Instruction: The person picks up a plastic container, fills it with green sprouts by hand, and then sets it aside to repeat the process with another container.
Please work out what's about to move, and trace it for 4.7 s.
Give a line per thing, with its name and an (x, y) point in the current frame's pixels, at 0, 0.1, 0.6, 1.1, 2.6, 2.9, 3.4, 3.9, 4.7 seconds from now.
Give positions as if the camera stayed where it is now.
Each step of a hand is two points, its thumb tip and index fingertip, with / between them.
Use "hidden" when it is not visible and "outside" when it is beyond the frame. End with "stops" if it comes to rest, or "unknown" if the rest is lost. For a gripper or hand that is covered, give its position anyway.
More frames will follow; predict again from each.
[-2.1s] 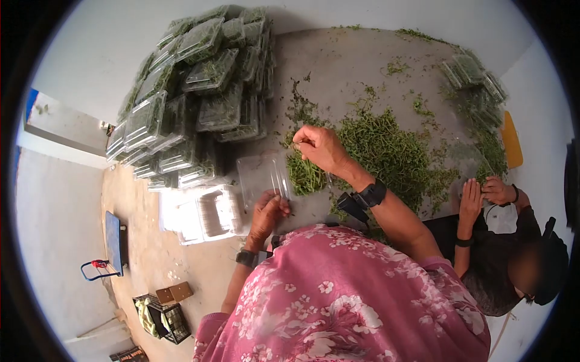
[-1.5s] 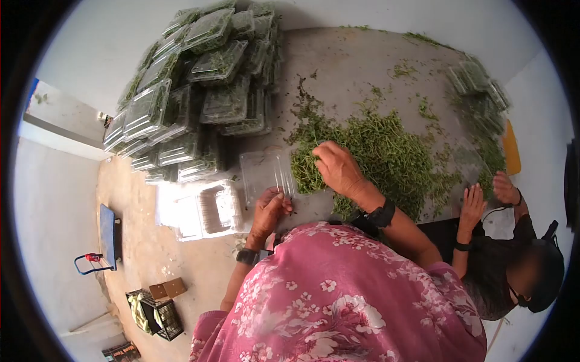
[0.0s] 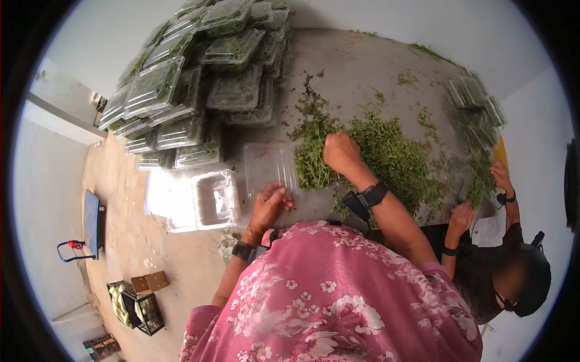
right hand: (330, 147)/(332, 147) (333, 149)/(335, 153) (330, 152)/(335, 153) (322, 156)/(319, 153) (327, 170)/(321, 165) (306, 170)/(297, 159) (311, 173)/(307, 167) (348, 161)/(347, 148) (402, 157)/(404, 150)

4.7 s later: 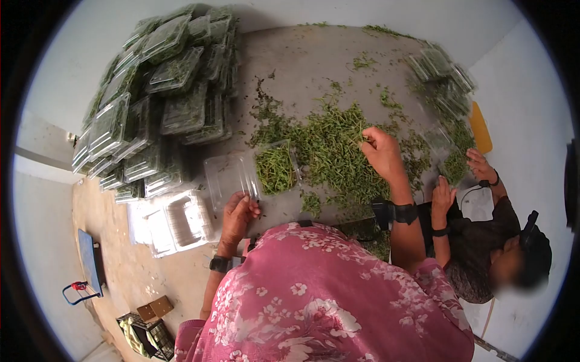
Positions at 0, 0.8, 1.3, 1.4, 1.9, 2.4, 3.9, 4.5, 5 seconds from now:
small bunch of green sprouts: (363, 138) (345, 155) (351, 152) (350, 152) (320, 138) (270, 164) hidden hidden hidden
right hand: (361, 144)/(362, 137) (344, 156)/(349, 155) (351, 150)/(355, 152) (350, 150)/(353, 151) (320, 137)/(324, 137) (272, 167)/(275, 160) (281, 166)/(278, 151) (276, 174)/(278, 155) (271, 180)/(263, 161)

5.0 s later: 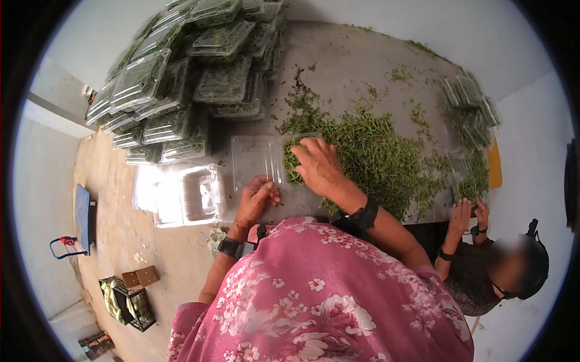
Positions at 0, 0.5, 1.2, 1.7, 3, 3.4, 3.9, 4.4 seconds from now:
small bunch of green sprouts: hidden hidden (367, 162) (384, 158) (382, 169) (358, 157) (296, 167) (298, 170)
right hand: (300, 170)/(296, 149) (302, 170)/(300, 164) (369, 164)/(373, 162) (382, 159)/(386, 156) (380, 169)/(386, 173) (358, 156)/(362, 160) (297, 170)/(304, 167) (300, 170)/(303, 168)

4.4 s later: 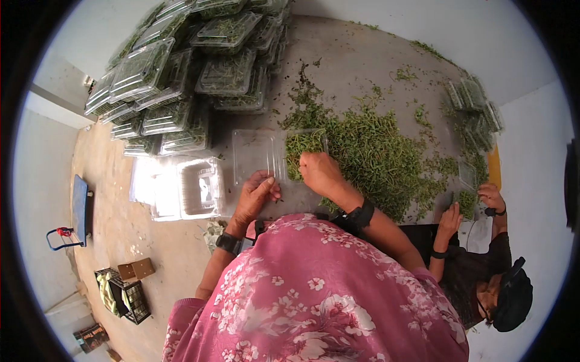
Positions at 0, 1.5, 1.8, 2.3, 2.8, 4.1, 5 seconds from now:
small bunch of green sprouts: hidden (378, 151) (380, 151) (370, 163) (402, 156) (391, 175) (331, 146)
right hand: (302, 167)/(305, 164) (378, 152)/(382, 153) (379, 153)/(384, 155) (369, 165)/(375, 169) (401, 161)/(401, 156) (391, 177)/(395, 177) (330, 150)/(334, 151)

